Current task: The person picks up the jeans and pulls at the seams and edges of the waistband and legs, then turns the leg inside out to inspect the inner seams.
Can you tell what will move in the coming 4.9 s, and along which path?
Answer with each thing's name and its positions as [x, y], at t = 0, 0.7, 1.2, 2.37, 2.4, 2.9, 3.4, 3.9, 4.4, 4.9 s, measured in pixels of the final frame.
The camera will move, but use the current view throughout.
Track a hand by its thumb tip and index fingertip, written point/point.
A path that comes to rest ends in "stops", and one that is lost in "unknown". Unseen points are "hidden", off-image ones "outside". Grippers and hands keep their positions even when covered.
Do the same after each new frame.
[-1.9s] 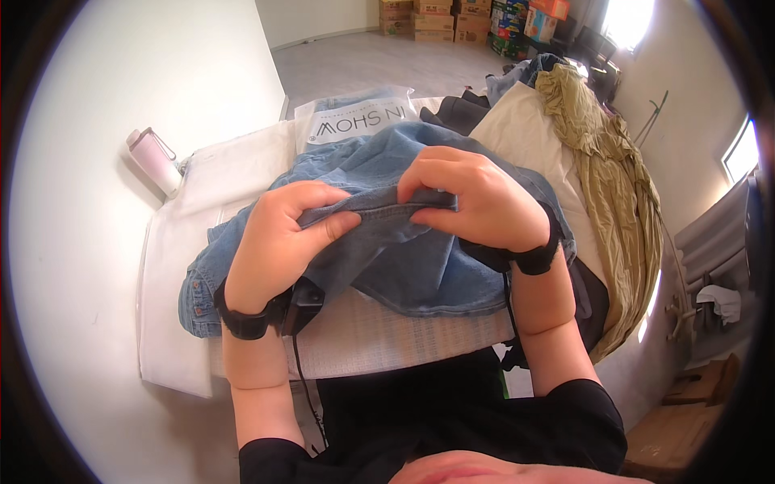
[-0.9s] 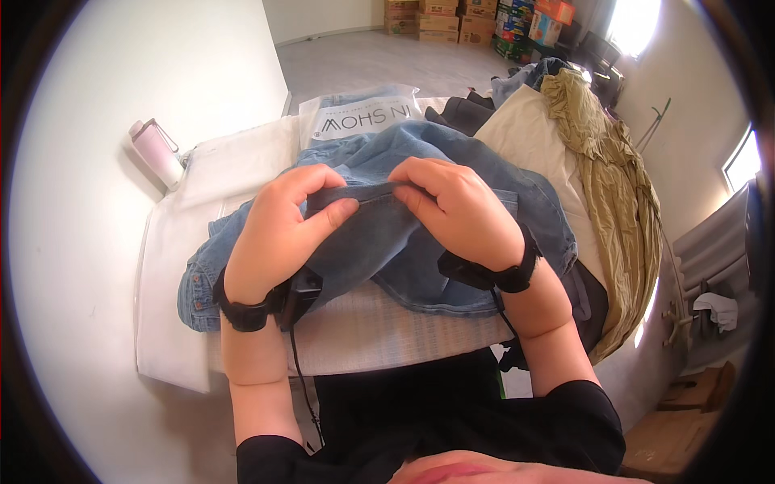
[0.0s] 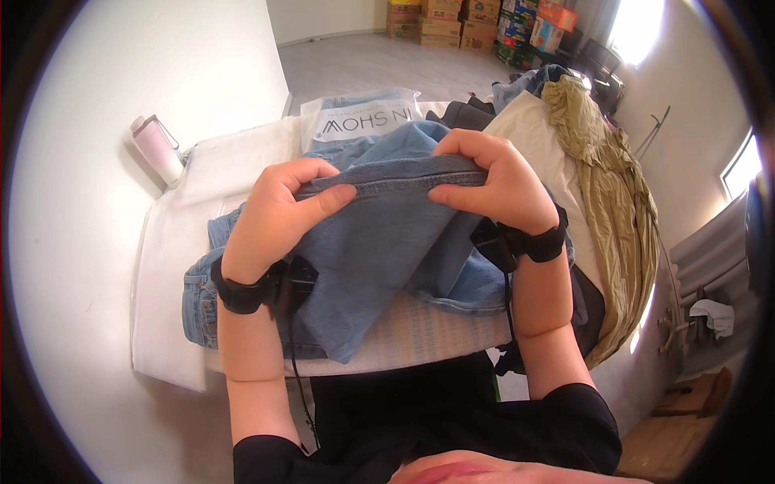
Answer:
left hand: [358, 192]/[348, 186] [361, 193]/[361, 191] [368, 201]/[360, 197] [364, 204]/[352, 186] [364, 205]/[352, 187] [356, 174]/[357, 191] [344, 199]/[351, 186] [339, 170]/[337, 165] [341, 176]/[338, 173] [348, 181]/[343, 179]
right hand: [439, 190]/[443, 164] [430, 199]/[422, 175] [422, 201]/[427, 182] [431, 197]/[434, 170] [425, 198]/[429, 172] [437, 200]/[437, 183] [464, 223]/[469, 194] [446, 176]/[449, 164] [435, 183]/[435, 168] [427, 185]/[428, 156]

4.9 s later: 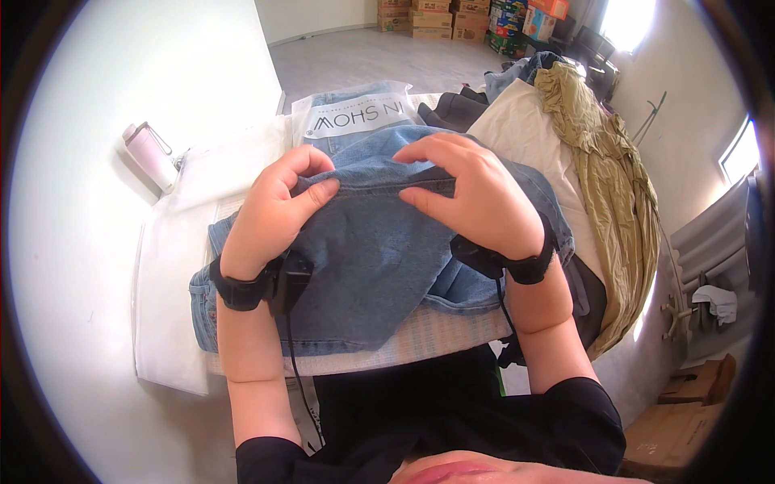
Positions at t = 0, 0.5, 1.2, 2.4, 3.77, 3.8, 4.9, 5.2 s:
light blue jeans: [375, 230] [375, 230] [371, 236] [371, 237] [367, 238] [366, 238] [358, 247] [353, 249]
left hand: [338, 178]/[333, 177] [342, 184]/[334, 180] [357, 198]/[340, 202] [343, 184]/[347, 186] [325, 183]/[343, 171] [327, 185]/[344, 173] [232, 263]/[216, 256] [239, 267]/[235, 257]
right hand: [418, 178]/[419, 149] [410, 184]/[418, 169] [407, 206]/[407, 194] [416, 216]/[415, 196] [407, 201]/[415, 201] [407, 201]/[415, 202] [406, 252]/[400, 234] [402, 251]/[395, 236]

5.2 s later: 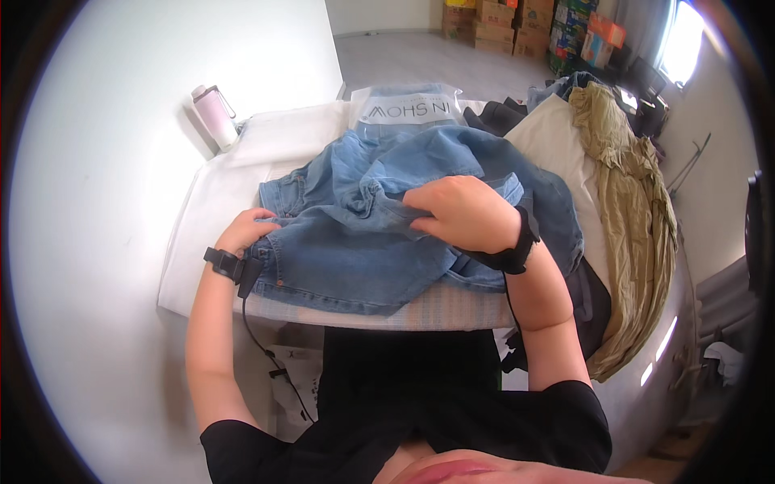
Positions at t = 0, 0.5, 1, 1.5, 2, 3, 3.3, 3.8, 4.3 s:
light blue jeans: [385, 218] [362, 200] [392, 201] [415, 203] [394, 184] [413, 193] [357, 198] [359, 191] [400, 195]
left hand: [281, 220]/[279, 212] [182, 185]/[182, 170] [369, 277]/[381, 241] [343, 231]/[339, 203] [367, 227]/[359, 189] [412, 170]/[417, 145] [431, 185]/[436, 171] [425, 184]/[433, 177] [396, 165]/[410, 158]
right hand: [424, 218]/[421, 206] [410, 200]/[405, 184] [501, 172]/[502, 163] [496, 262]/[502, 259] [381, 293]/[365, 269] [464, 163]/[464, 167] [433, 197]/[436, 189] [436, 194]/[439, 187] [454, 179]/[451, 172]

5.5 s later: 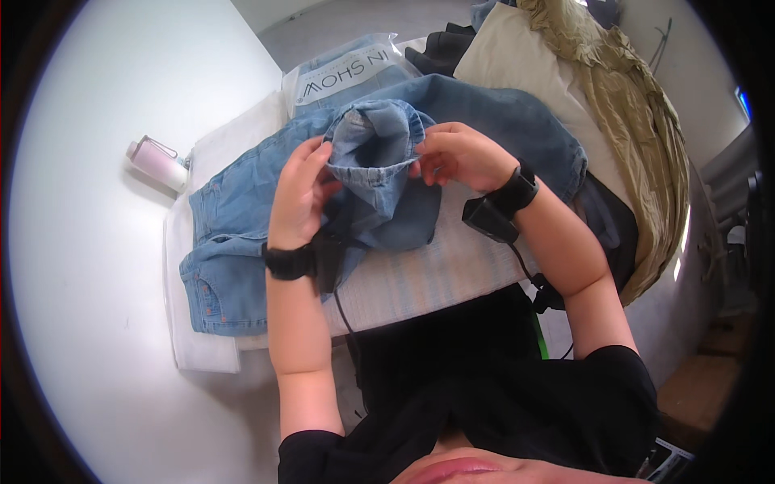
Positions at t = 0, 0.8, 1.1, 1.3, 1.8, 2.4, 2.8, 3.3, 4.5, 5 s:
light blue jeans: [357, 188] [359, 175] [364, 170] [369, 174] [376, 172] [357, 156] [360, 153] [356, 152] [362, 157] [364, 157]
left hand: [319, 137]/[338, 130] [307, 143]/[320, 142] [300, 144]/[314, 139] [302, 142]/[320, 128] [326, 143]/[355, 130] [368, 168]/[366, 178] [382, 180]/[380, 187] [377, 183]/[388, 179] [394, 195]/[400, 187] [399, 189]/[407, 182]
right hand: [420, 138]/[421, 156] [432, 109]/[413, 112] [434, 106]/[409, 105] [437, 104]/[411, 101] [445, 104]/[414, 106] [433, 119]/[436, 127] [418, 178]/[428, 170] [424, 146]/[435, 157] [423, 141]/[425, 138] [419, 157]/[420, 151]

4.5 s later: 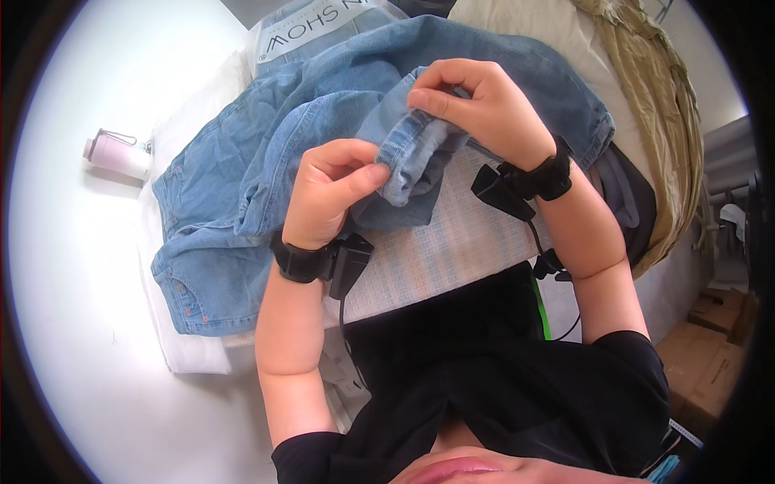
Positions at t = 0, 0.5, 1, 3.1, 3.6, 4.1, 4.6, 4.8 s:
left hand: [384, 167]/[391, 155] [390, 160]/[398, 148] [406, 172]/[409, 160] [338, 121]/[361, 115] [314, 114]/[337, 105] [367, 131]/[365, 109] [353, 126]/[367, 107] [354, 133]/[371, 104]
right hand: [419, 97]/[420, 93] [415, 117]/[414, 109] [419, 94]/[415, 90] [412, 132]/[399, 109] [414, 89]/[416, 90] [421, 82]/[412, 84] [415, 98]/[412, 82] [420, 86]/[411, 91]

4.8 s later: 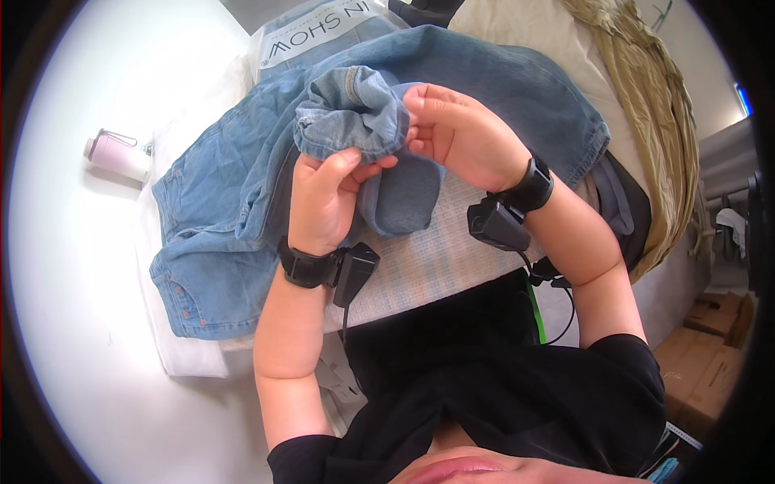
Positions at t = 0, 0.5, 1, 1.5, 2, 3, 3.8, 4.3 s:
light blue jeans: [351, 127] [362, 137] [357, 141] [372, 128] [408, 136] [352, 212] [411, 265] [323, 145]
left hand: [354, 143]/[371, 113] [369, 174]/[386, 125] [309, 120]/[325, 113] [349, 147]/[357, 121] [376, 137]/[379, 114] [244, 309]/[243, 290] [195, 287]/[195, 255] [322, 195]/[355, 191]
right hand: [419, 97]/[410, 102] [424, 90]/[403, 103] [419, 99]/[407, 78] [560, 94]/[546, 72] [643, 178]/[643, 158] [720, 177]/[712, 164] [626, 169]/[630, 151] outside

